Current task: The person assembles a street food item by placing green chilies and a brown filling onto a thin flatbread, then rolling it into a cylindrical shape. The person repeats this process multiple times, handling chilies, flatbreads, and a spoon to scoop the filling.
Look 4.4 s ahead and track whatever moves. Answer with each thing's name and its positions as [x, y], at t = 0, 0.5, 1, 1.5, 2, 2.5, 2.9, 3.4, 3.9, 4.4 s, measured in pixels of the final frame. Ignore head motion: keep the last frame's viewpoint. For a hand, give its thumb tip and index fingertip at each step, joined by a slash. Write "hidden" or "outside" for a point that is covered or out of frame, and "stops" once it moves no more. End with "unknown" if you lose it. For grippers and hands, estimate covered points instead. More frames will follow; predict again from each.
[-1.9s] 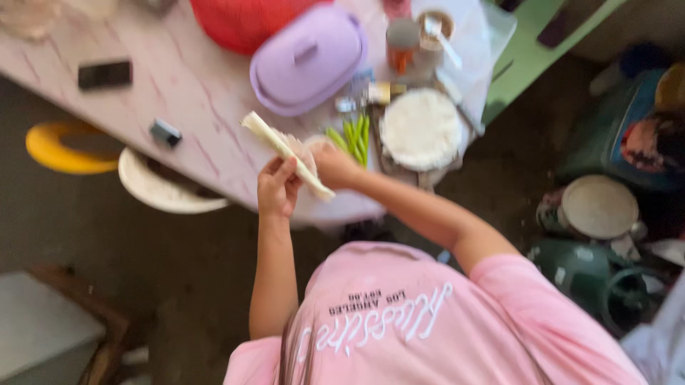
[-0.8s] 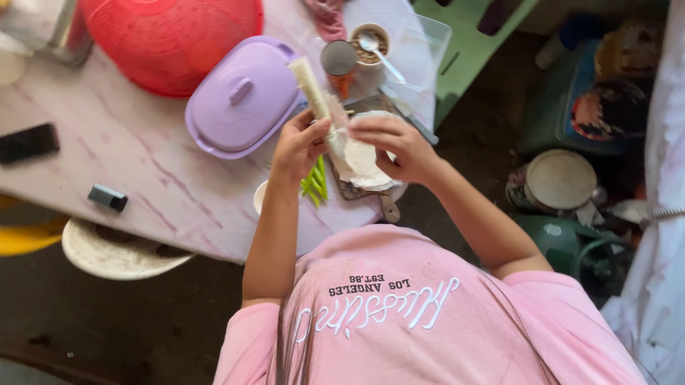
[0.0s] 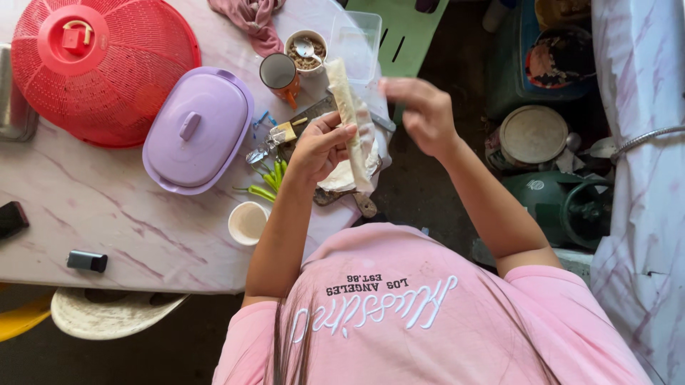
rolled flatbread wrap: [349, 124] [352, 112] [348, 108] [337, 119] [330, 115] [342, 119] [344, 122] [356, 101] [369, 16] [358, 31]
left hand: [351, 125]/[361, 114] [361, 120]/[360, 107] [358, 128]/[350, 117] [357, 128]/[350, 112] [354, 127]/[340, 116] [347, 116]/[351, 107] [351, 121]/[350, 108] [360, 107]/[361, 94] [327, 95]/[313, 93] [307, 117]/[299, 116]
right hand: [404, 112]/[381, 86] [382, 142]/[359, 112] [354, 128]/[352, 102] [363, 117]/[358, 97] [358, 144]/[353, 127] [365, 141]/[360, 129] [370, 142]/[361, 134] [371, 124]/[369, 118] [368, 37]/[373, 38] [354, 48]/[362, 51]

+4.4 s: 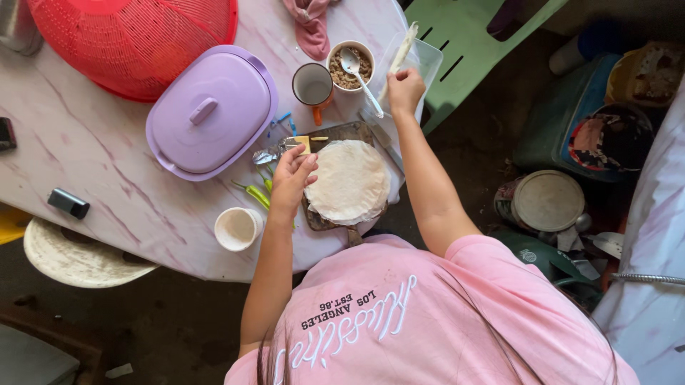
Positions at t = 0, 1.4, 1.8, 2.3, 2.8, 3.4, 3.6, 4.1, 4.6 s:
rolled flatbread wrap: [398, 62] hidden hidden [360, 96] hidden hidden hidden hidden hidden
long green chili: hidden [280, 182] [264, 174] [249, 169] [312, 170] [316, 189] [313, 197] [316, 195] [322, 203]
left hand: [311, 158]/[305, 147] [281, 190]/[277, 185] [268, 186]/[255, 184] [251, 164]/[250, 163] [314, 176]/[311, 162] [314, 188]/[316, 183] [304, 199]/[282, 188] [307, 199]/[310, 194] [308, 203]/[315, 197]
right hand: [389, 73]/[397, 79] [311, 198]/[310, 197] [264, 160]/[266, 155] [262, 164]/[259, 154] [326, 183]/[323, 172] [326, 193]/[324, 188] [330, 196]/[327, 191] [333, 202]/[328, 199] [325, 181]/[325, 175]

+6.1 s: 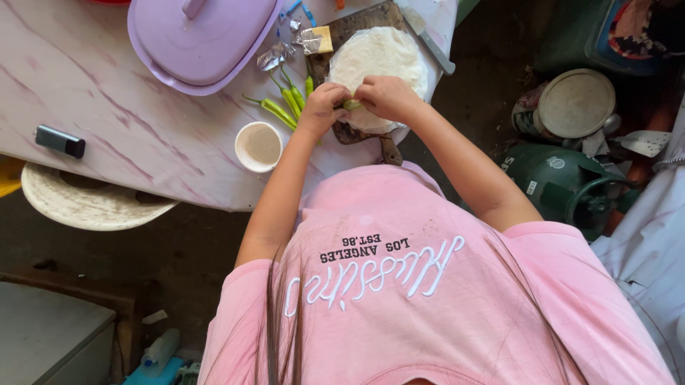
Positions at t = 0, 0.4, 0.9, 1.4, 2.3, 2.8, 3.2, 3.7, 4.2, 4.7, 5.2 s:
long green chili: [352, 104] [350, 105] [390, 103] stops
gray-handled knife: [427, 40] [427, 40] [427, 40] [440, 36] [352, 66] [350, 70] [345, 72] [346, 72] [350, 75] [373, 60] [391, 59]
foil-wrapped cheese block: [317, 41] [317, 41] [317, 41] [329, 47] [328, 47] [326, 48] [323, 52] [325, 53] [326, 54] [326, 50] hidden
left hand: [347, 117]/[347, 97] [346, 117]/[345, 101] [347, 86]/[338, 73] [326, 56]/[325, 35] [332, 61]/[327, 34] [329, 63]/[325, 37] [332, 63]/[322, 41] [332, 64]/[323, 43] [333, 64]/[323, 42] [339, 56]/[318, 19] [355, 13]/[358, 5]
right hand: [363, 103]/[360, 99] [363, 105]/[360, 104] [441, 40]/[446, 28] [450, 58]/[455, 50] [369, 107]/[362, 75] [359, 112]/[357, 76] [360, 108]/[354, 75] [364, 110]/[356, 76] [364, 113]/[360, 78] [390, 93]/[384, 61] [413, 87]/[405, 62]

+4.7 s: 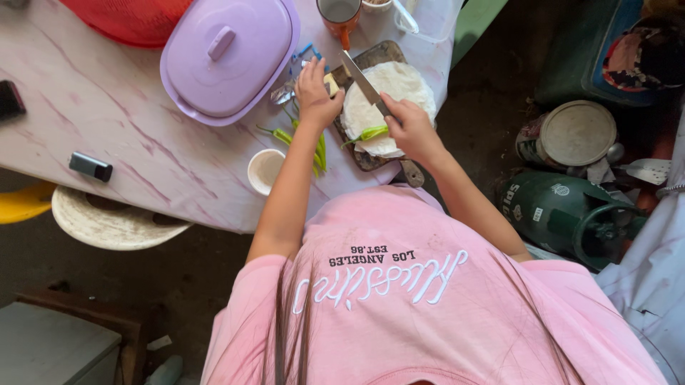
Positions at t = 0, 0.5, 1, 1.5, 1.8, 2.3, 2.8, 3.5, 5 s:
gray-handled knife: [369, 91] [383, 89] [409, 67] [384, 83] [385, 82] [388, 82] [390, 81] [390, 77] [403, 101]
foil-wrapped cheese block: [329, 84] hidden hidden hidden hidden hidden hidden [316, 90] [316, 90]
thin cheese slice: hidden [354, 64] [346, 45] [360, 42] [362, 44] [362, 41] [368, 39] [372, 43] [400, 62]
left hand: [340, 90]/[322, 58] [353, 52]/[356, 45] [339, 41]/[348, 33] [352, 41]/[358, 27] [354, 45]/[361, 31] [341, 40]/[361, 24] [337, 35]/[366, 21] [340, 39]/[368, 28] [371, 125]/[377, 118]
right hand: [387, 120]/[380, 93] [407, 115]/[399, 93] [422, 112]/[421, 79] [397, 122]/[391, 89] [398, 123]/[391, 89] [400, 121]/[396, 89] [402, 122]/[396, 89] [405, 123]/[394, 92] [392, 130]/[402, 128]

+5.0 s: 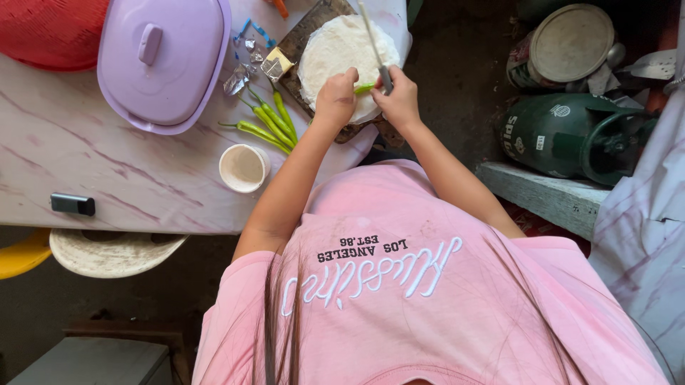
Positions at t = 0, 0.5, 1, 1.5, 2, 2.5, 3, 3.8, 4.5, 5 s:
long green chili: [364, 88] [363, 90] [365, 89] [364, 90] [366, 89] [366, 90] [364, 89] [349, 94] [350, 96] [349, 80]
gray-handled knife: [377, 53] [367, 54] [372, 54] [373, 53] [374, 55] [375, 55] [374, 57] [425, 49] [404, 82] [357, 31]
thin cheese slice: [363, 11] [349, 19] [356, 20] [359, 20] [358, 21] [362, 22] [358, 24] hidden hidden [321, 36]
left hand: [351, 89]/[355, 79] [353, 94]/[358, 90] [359, 87]/[359, 86] [356, 91]/[361, 86] [355, 95]/[360, 87] [355, 93]/[364, 86] [354, 96]/[359, 94] [339, 118]/[330, 86] [336, 118]/[332, 88] [332, 44]/[317, 11]
right hand: [374, 88]/[383, 83] [369, 82]/[379, 76] [371, 87]/[380, 80] [371, 86]/[380, 80] [371, 86]/[381, 80] [374, 86]/[381, 81] [373, 86]/[379, 82] [404, 87]/[418, 83] [389, 124]/[400, 113] [375, 40]/[374, 24]

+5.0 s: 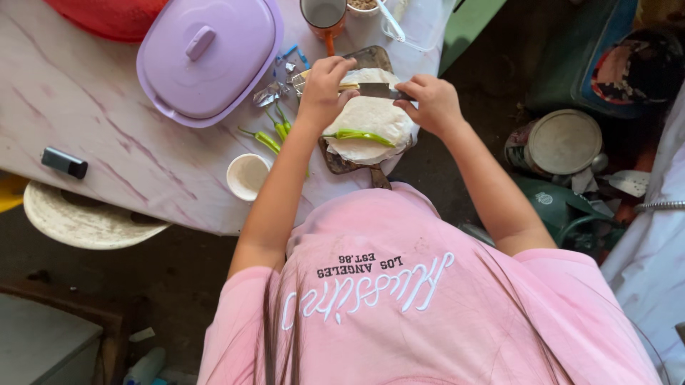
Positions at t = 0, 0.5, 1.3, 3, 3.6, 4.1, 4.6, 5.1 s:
gray-handled knife: [382, 91] [381, 84] [402, 78] [395, 55] stops
thin cheese slice: [348, 87] [350, 83] [335, 82] [320, 65] stops
metal spoon: [389, 17] [389, 17] [389, 17] hidden [368, 117] [368, 118] [366, 119] [375, 123]
left hand: [356, 96]/[351, 65] [355, 88]/[350, 80] [337, 88]/[333, 82] [337, 125]/[332, 125] [335, 129]/[335, 125] [335, 128]/[334, 124] [336, 128]/[340, 120] [339, 130]/[342, 124]
right hand: [396, 104]/[399, 90] [400, 93]/[400, 79] [407, 83]/[410, 67] unknown

